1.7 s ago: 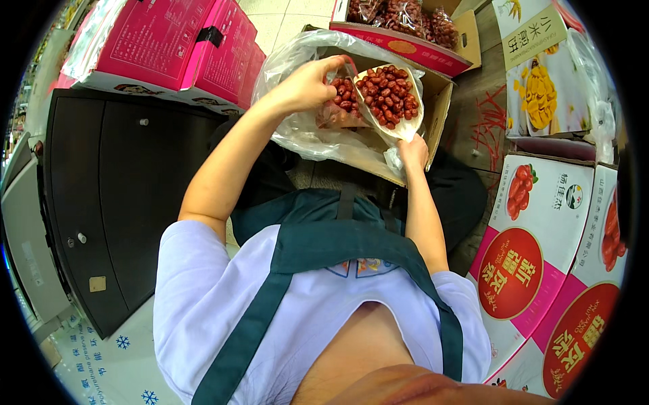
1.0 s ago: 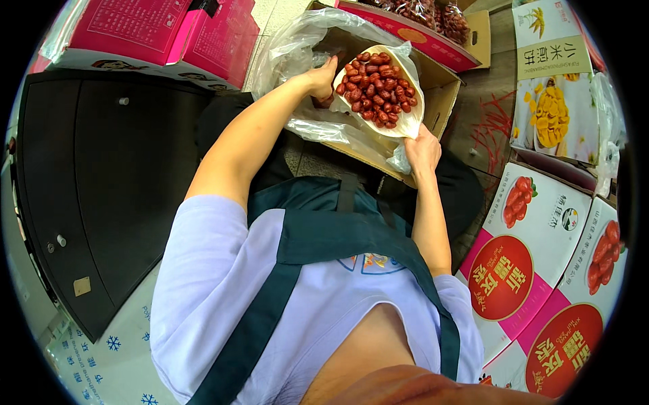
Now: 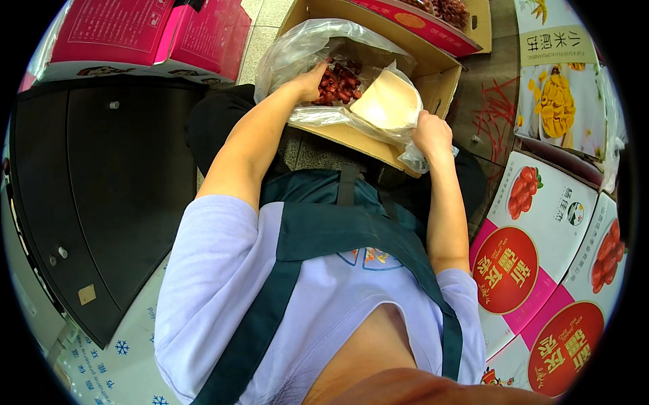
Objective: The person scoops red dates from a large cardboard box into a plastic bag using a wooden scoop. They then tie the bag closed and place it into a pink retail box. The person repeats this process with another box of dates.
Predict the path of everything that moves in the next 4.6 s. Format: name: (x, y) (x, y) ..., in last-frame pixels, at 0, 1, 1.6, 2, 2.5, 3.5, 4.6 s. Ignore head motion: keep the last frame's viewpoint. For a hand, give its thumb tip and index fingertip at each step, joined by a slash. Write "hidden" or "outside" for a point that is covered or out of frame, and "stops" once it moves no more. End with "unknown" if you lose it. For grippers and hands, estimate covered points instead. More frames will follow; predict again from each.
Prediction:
cream-colored scoop: (388, 101) (375, 103) stops
clear bag of red dates: (338, 84) (350, 83) (428, 19) (402, 46) (398, 56) (345, 152) (338, 167)
thin red sealing strip: hidden hidden outside (481, 7) (466, 38) (372, 91) (343, 121)
left hand: (315, 91)/(324, 65) (340, 59)/(373, 57) (327, 4)/outside (361, 76)/(382, 59) (328, 48)/(365, 45) (350, 114)/(351, 108) (322, 126)/(328, 124)
right hand: (421, 126)/(424, 121) (373, 107)/(380, 43) (415, 65)/(429, 32) (396, 77)/(439, 28) (413, 67)/(430, 32) (370, 118)/(364, 115) (359, 133)/(348, 131)

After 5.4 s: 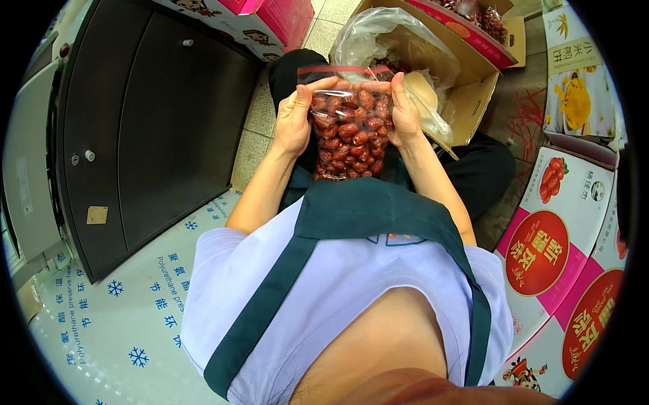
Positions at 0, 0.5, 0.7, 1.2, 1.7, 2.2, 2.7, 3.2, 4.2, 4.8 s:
clear bag of red dates: (350, 130) (353, 130) (351, 131) (352, 141) (354, 143) (351, 131) (329, 129) (313, 136) (315, 142) (316, 146)
thin red sealing strip: (343, 70) (344, 72) (336, 74) (313, 70) (317, 75) (395, 49) hidden hidden hidden hidden
left hand: (301, 83)/(335, 82) (307, 84)/(328, 78) (310, 85)/(325, 75) (312, 90)/(321, 77) (317, 87)/(324, 75) (304, 91)/(312, 80) (266, 82)/(274, 68) (251, 99)/(259, 85) (265, 119)/(278, 104) (259, 120)/(264, 131)
right hand: (401, 74)/(360, 86) (386, 71)/(380, 66) (370, 66)/(382, 46) (327, 71)/(331, 68) (335, 77)/(338, 71) (436, 11)/(430, 14) (364, 91)/(332, 78) (346, 67)/(315, 76) (348, 90)/(324, 90) (349, 95)/(347, 101)

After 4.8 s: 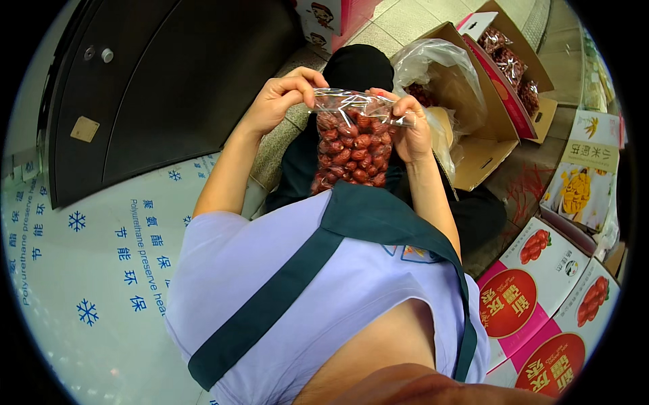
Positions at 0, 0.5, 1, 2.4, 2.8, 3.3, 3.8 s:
clear bag of red dates: (354, 142) (353, 141) (355, 140) (356, 150) (345, 149) stops
thin red sealing strip: hidden hidden hidden hidden (402, 111) (399, 121) (403, 125)
left hand: (306, 94)/(309, 107) (311, 97)/(318, 102) (316, 102)/(321, 99) (376, 131)/(369, 95) (351, 121)/(345, 106) (344, 117)/(334, 109) (359, 112)/(351, 111)
right hand: (402, 109)/(398, 113) (410, 106)/(404, 115) (410, 107)/(406, 115) (419, 111)/(419, 118) (363, 124)/(363, 120) (359, 124)/(357, 126) (349, 160)/(362, 133)

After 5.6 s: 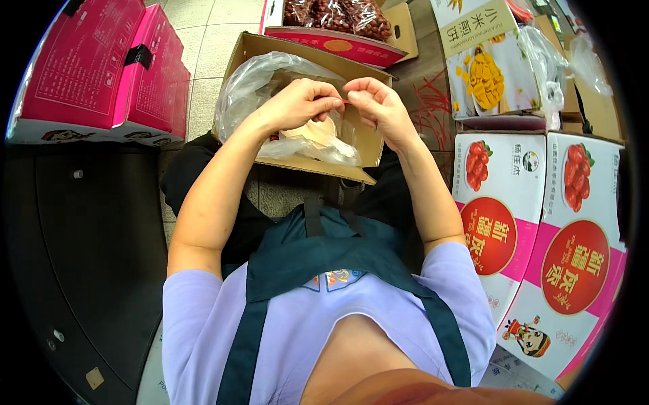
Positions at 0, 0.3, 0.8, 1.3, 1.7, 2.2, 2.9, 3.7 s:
thin red sealing strip: (345, 100) (355, 99) (354, 100) (416, 93) (425, 113) hidden hidden hidden
left hand: (341, 104)/(341, 106) (332, 95)/(331, 101) (340, 98)/(337, 100) (312, 71)/(312, 74) (288, 43)/(292, 49) (289, 44)/(293, 51) (285, 46)/(288, 51) (278, 57)/(271, 49)
right hand: (355, 94)/(350, 96) (380, 112)/(371, 117) (368, 105)/(362, 102) (433, 116)/(430, 115) (443, 131)/(440, 125) (443, 134)/(439, 128) (451, 146)/(445, 144) (392, 59)/(387, 59)

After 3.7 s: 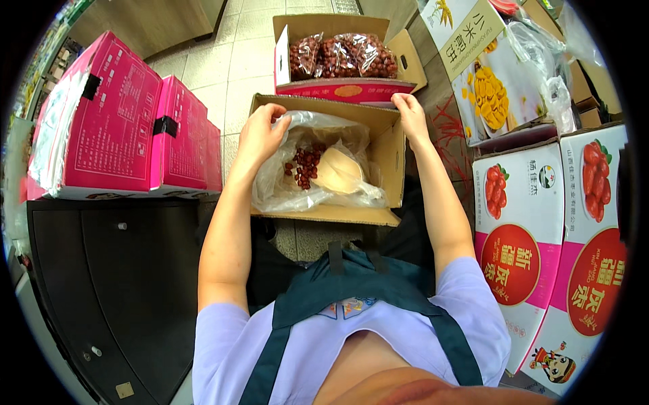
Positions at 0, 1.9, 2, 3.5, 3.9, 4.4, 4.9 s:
cardboard box with plastic liner: (328, 160) (283, 192) (283, 191) (324, 174) (330, 167) (285, 178) (277, 145)
left hand: (287, 118)/(280, 110) (229, 175)/(192, 150) (227, 177)/(189, 154) (279, 165)/(264, 156) (296, 165)/(277, 150) (244, 203)/(239, 197) (253, 179)/(237, 162)
right hand: (396, 95)/(393, 96) (324, 150)/(335, 147) (323, 148)/(333, 144) (383, 178)/(393, 175) (372, 208)/(380, 192) (343, 208)/(348, 185) (335, 146)/(334, 128)

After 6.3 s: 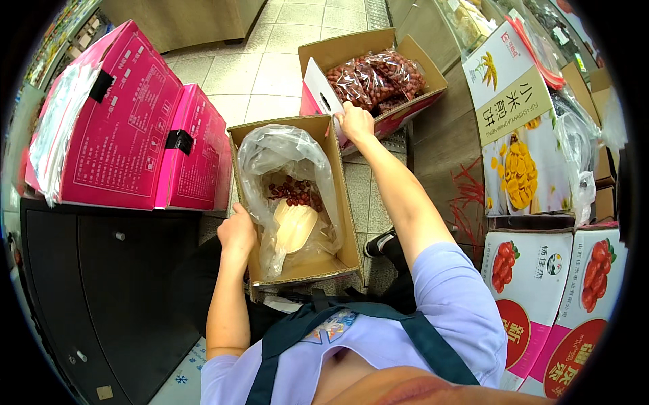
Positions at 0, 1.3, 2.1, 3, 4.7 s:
cardboard box with plastic liner: (294, 202) (313, 230) (319, 209) (335, 197) (370, 107)
pink retail box of bagged dates: (370, 86) (390, 96) stops
left hand: (245, 224)/(236, 213) (259, 214)/(257, 188) (272, 198)/(267, 188) (300, 217)/(287, 187) (71, 135)/(62, 114)
right hand: (336, 115)/(348, 112) (364, 261)/(369, 251) (371, 222)/(379, 211) (380, 202)/(392, 189) (354, 129)/(352, 125)

